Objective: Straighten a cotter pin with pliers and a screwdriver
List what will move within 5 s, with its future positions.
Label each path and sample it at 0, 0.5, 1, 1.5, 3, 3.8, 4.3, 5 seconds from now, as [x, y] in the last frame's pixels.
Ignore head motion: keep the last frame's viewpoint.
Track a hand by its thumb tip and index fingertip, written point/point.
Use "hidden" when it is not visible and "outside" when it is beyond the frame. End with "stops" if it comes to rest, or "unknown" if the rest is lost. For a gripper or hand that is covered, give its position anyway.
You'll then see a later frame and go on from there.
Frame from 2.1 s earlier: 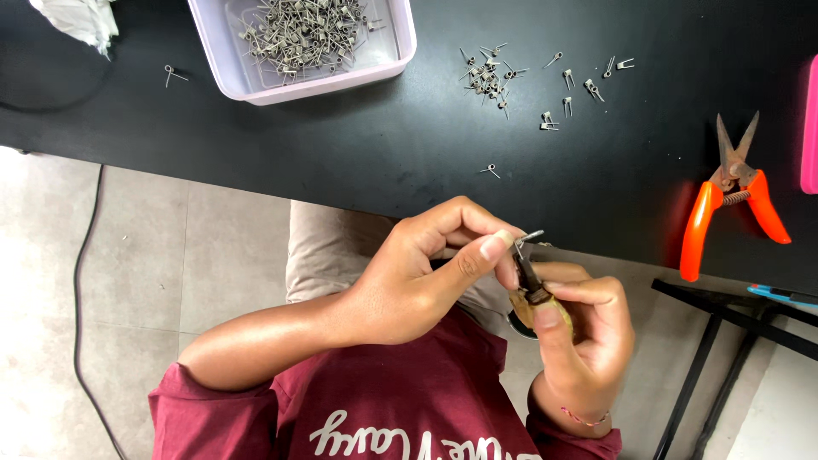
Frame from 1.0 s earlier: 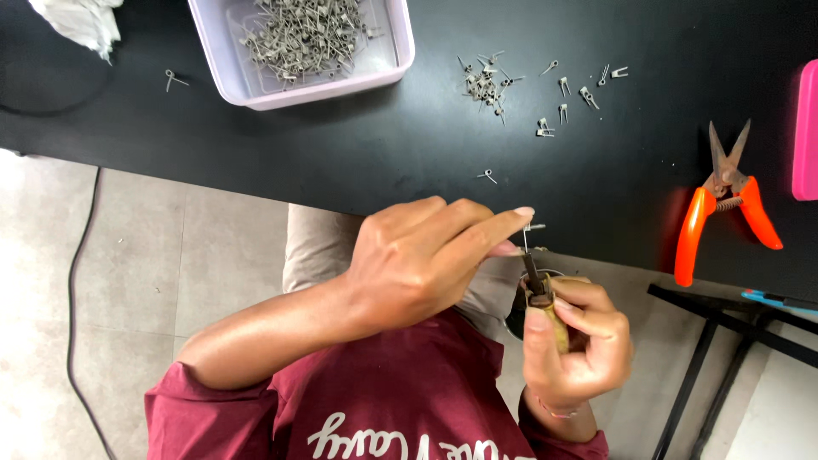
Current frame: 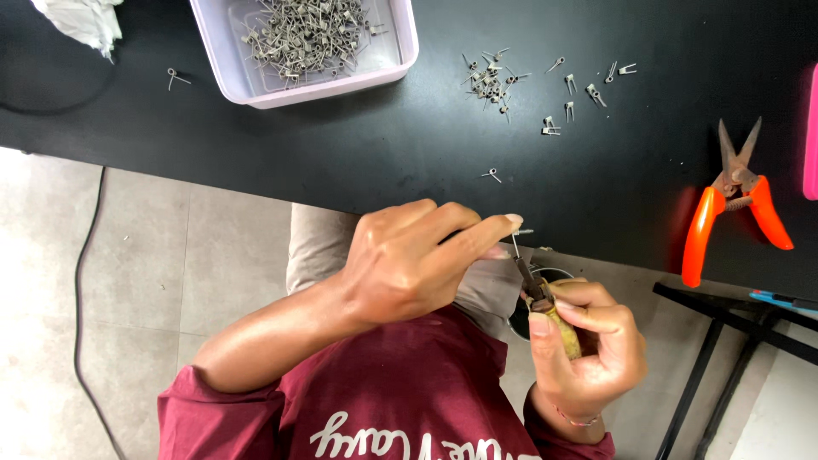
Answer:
pliers with yellow wrapped handles: [543, 307] [546, 300] [547, 295] [546, 296] [552, 301] [550, 312] [551, 316] [561, 338]
red and black screwdriver: [502, 238] [476, 258] [500, 251] [483, 249] [521, 253] [476, 257] [482, 253] [524, 294]
small coiled metal pin: [515, 239] [524, 252] [522, 253] [523, 252] [537, 254] [533, 260] [532, 263] [527, 299]
left hand: [500, 231]/[511, 220] [501, 268]/[501, 215] [490, 243]/[522, 255] [512, 270]/[521, 233] [523, 269]/[522, 242] [516, 261]/[519, 250] [520, 255]/[521, 257] [509, 299]/[513, 287]
right hand: [535, 319]/[563, 317] [544, 314]/[571, 307] [543, 310]/[569, 300] [545, 307]/[573, 303] [551, 313]/[577, 309] [550, 327]/[575, 322] [553, 328]/[576, 325] [578, 353]/[587, 339]

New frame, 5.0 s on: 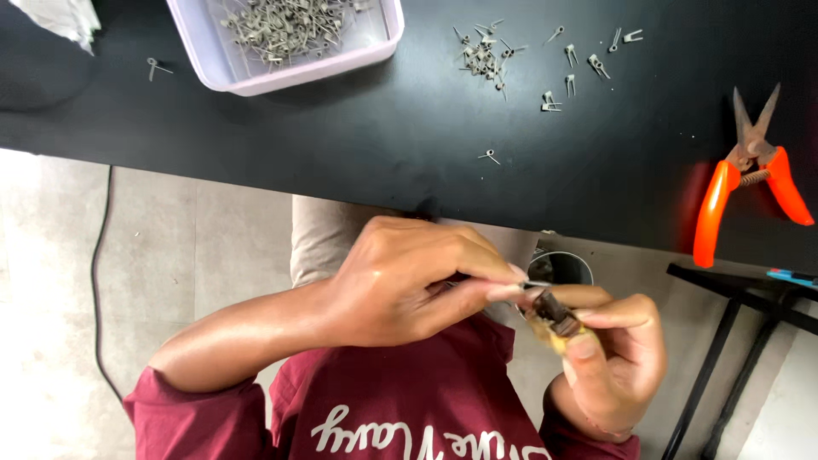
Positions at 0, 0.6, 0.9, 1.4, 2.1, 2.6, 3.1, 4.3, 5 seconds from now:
pliers with yellow wrapped handles: [565, 326] [548, 355] [533, 342] [540, 331] [546, 324] [550, 321] [544, 317] [541, 314] [550, 317]
red and black screwdriver: [521, 284] [486, 349] [483, 336] [478, 330] [443, 289] [436, 307] [460, 266] [480, 262] [476, 272]
small coiled metal pin: [527, 287] [485, 345] [486, 333] [486, 321] [495, 320] [487, 347] [535, 277] [546, 269] [553, 273]
left hand: [505, 289]/[510, 276] [474, 334]/[478, 335] [471, 312]/[471, 324] [469, 317]/[482, 324] [479, 310]/[490, 316] [491, 339]/[482, 343] [516, 273]/[509, 280] [526, 263]/[526, 270] [533, 273]/[522, 279]
right hand: [583, 342]/[592, 327] [559, 380]/[569, 346] [532, 365]/[548, 347] [531, 355]/[551, 343] [548, 348]/[555, 319] [561, 334]/[573, 319] [553, 336]/[573, 322] [546, 331]/[573, 320] [556, 341]/[581, 323]

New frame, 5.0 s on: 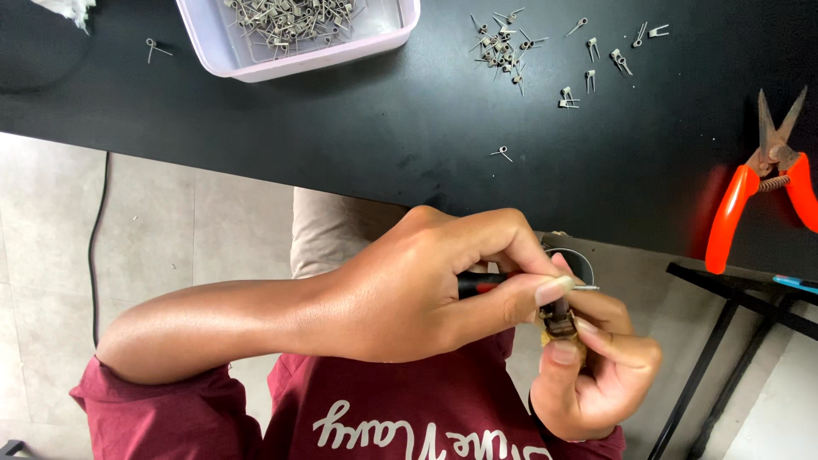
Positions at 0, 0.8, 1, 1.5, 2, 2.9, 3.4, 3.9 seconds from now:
pliers with yellow wrapped handles: [560, 327] [578, 342] [599, 370] [563, 446] [577, 437] [589, 396] [577, 379] [641, 302]
red and black screwdriver: [492, 284] [468, 317] [464, 326] [483, 341] [502, 343] [499, 322] [497, 321] [472, 318]
small coiled metal pin: [567, 285] hidden hidden hidden hidden [535, 377] [530, 375] [539, 357]
left hand: [553, 289]/[539, 293] [510, 350]/[550, 317] [504, 388]/[538, 356] [512, 415]/[498, 367] [532, 395]/[547, 385] [525, 373]/[554, 367] [520, 367]/[547, 356] [514, 343]/[534, 335]
right hand: [566, 352]/[591, 334] [587, 360]/[605, 343] [658, 424]/[628, 322] [516, 403]/outside [536, 382]/[596, 442] [543, 374]/[573, 371] [500, 362]/[557, 354] [607, 258]/[633, 260]

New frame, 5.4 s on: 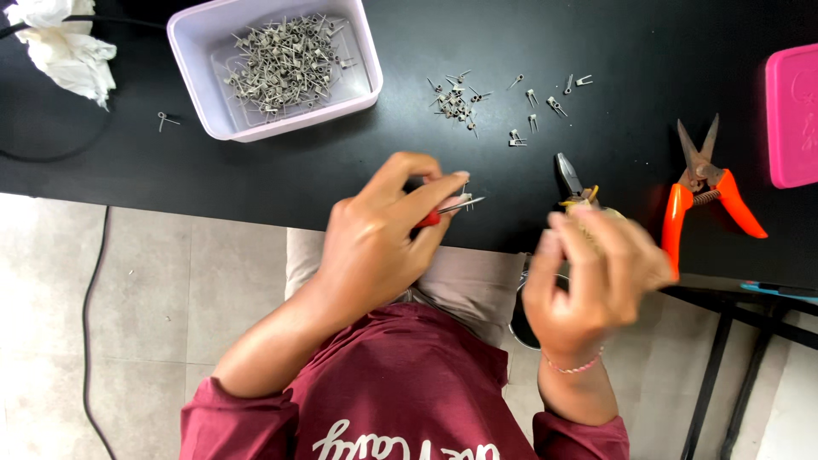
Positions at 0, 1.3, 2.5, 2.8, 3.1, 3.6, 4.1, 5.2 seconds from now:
pliers with yellow wrapped handles: [582, 202] [599, 218] [599, 218] [599, 218] [599, 218] [591, 208] [553, 308] [528, 298]
red and black screwdriver: [433, 216] [422, 248] [475, 289] [469, 279] [469, 279] [458, 257] [454, 255] [476, 243]
small coiled metal pin: [467, 201] [508, 118] stops
small coiled metal pin: hidden [476, 191] [525, 294] [523, 286] [514, 285] [507, 261] [510, 261] [494, 237]
left hand: [443, 205]/[461, 180] [444, 235]/[458, 214] [491, 296]/[497, 280] [490, 285]/[491, 274] [500, 286]/[496, 271] [493, 250]/[503, 268] [496, 254]/[499, 264] [481, 244]/[499, 212]
right hand: [558, 227]/[554, 218] [489, 194]/[484, 198] [533, 295]/[550, 288] [535, 287]/[547, 281] [536, 281]/[543, 273] [579, 213]/[613, 187] [569, 314]/[573, 295] [524, 309]/[545, 301]

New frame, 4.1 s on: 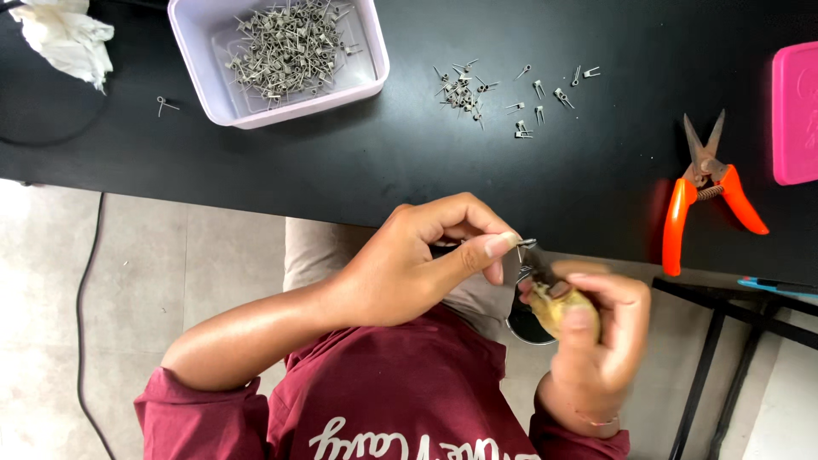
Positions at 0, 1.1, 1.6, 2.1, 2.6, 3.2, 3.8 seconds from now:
pliers with yellow wrapped handles: [557, 299] [532, 289] [536, 293] [528, 291] [528, 293] [525, 295] [538, 301]
red and black screwdriver: [460, 243] [481, 233] [445, 251] [482, 243] [485, 246] [485, 250] [466, 248]
small coiled metal pin: [519, 248] [501, 226] [504, 245] [505, 238] [508, 241] [504, 249] [519, 246]
left hand: [504, 242]/[506, 253] [486, 233]/[505, 201] [487, 246]/[491, 250] [484, 243]/[497, 242] [488, 245]/[500, 246] [483, 249]/[498, 251] [492, 250]/[516, 235]
right hand: [574, 305]/[577, 286] [528, 299]/[549, 292] [549, 309]/[557, 295] [530, 307]/[548, 298] [536, 302]/[551, 295] [537, 310]/[545, 302] [534, 312]/[564, 308]

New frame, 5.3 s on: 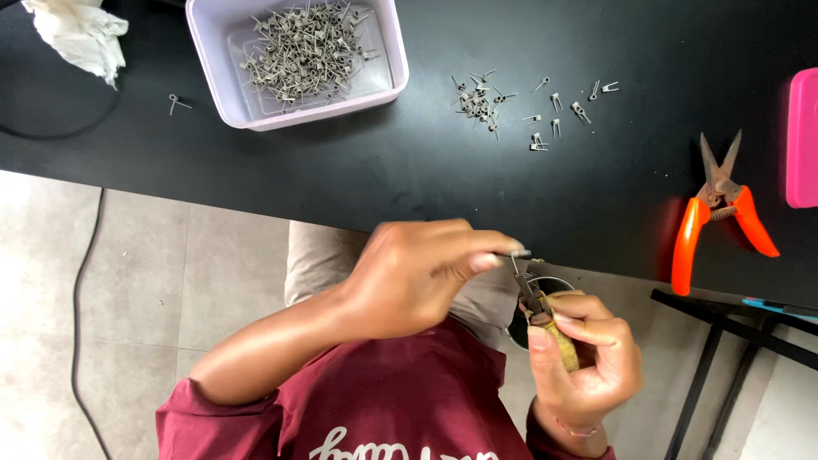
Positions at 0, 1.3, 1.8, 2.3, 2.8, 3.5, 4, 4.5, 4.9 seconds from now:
pliers with yellow wrapped handles: [541, 319] [545, 310] [540, 306] [542, 309] [544, 316] [544, 326] [546, 327] [545, 343] [567, 349]
red and black screwdriver: [501, 256] [504, 267] [502, 260] [476, 261] [509, 266] [472, 264] [473, 263] [521, 291] [519, 338]
small coiled metal pin: [515, 259] [524, 266] [519, 261] [521, 261] [527, 267] [525, 273] [526, 274] [525, 299] [516, 344]
left hand: [490, 259]/[516, 247] [512, 274]/[513, 253] [496, 253]/[526, 255] [505, 275]/[517, 242] [510, 279]/[518, 256] [510, 269]/[513, 259] [510, 265]/[511, 270] [498, 289]/[514, 287] [513, 347]/[516, 329]
right hand: [536, 333]/[561, 329] [545, 324]/[571, 319] [539, 315]/[564, 313] [537, 320]/[565, 317] [542, 324]/[569, 324] [545, 337]/[569, 334] [548, 340]/[570, 336] [555, 355]/[569, 348] [584, 362]/[589, 339]

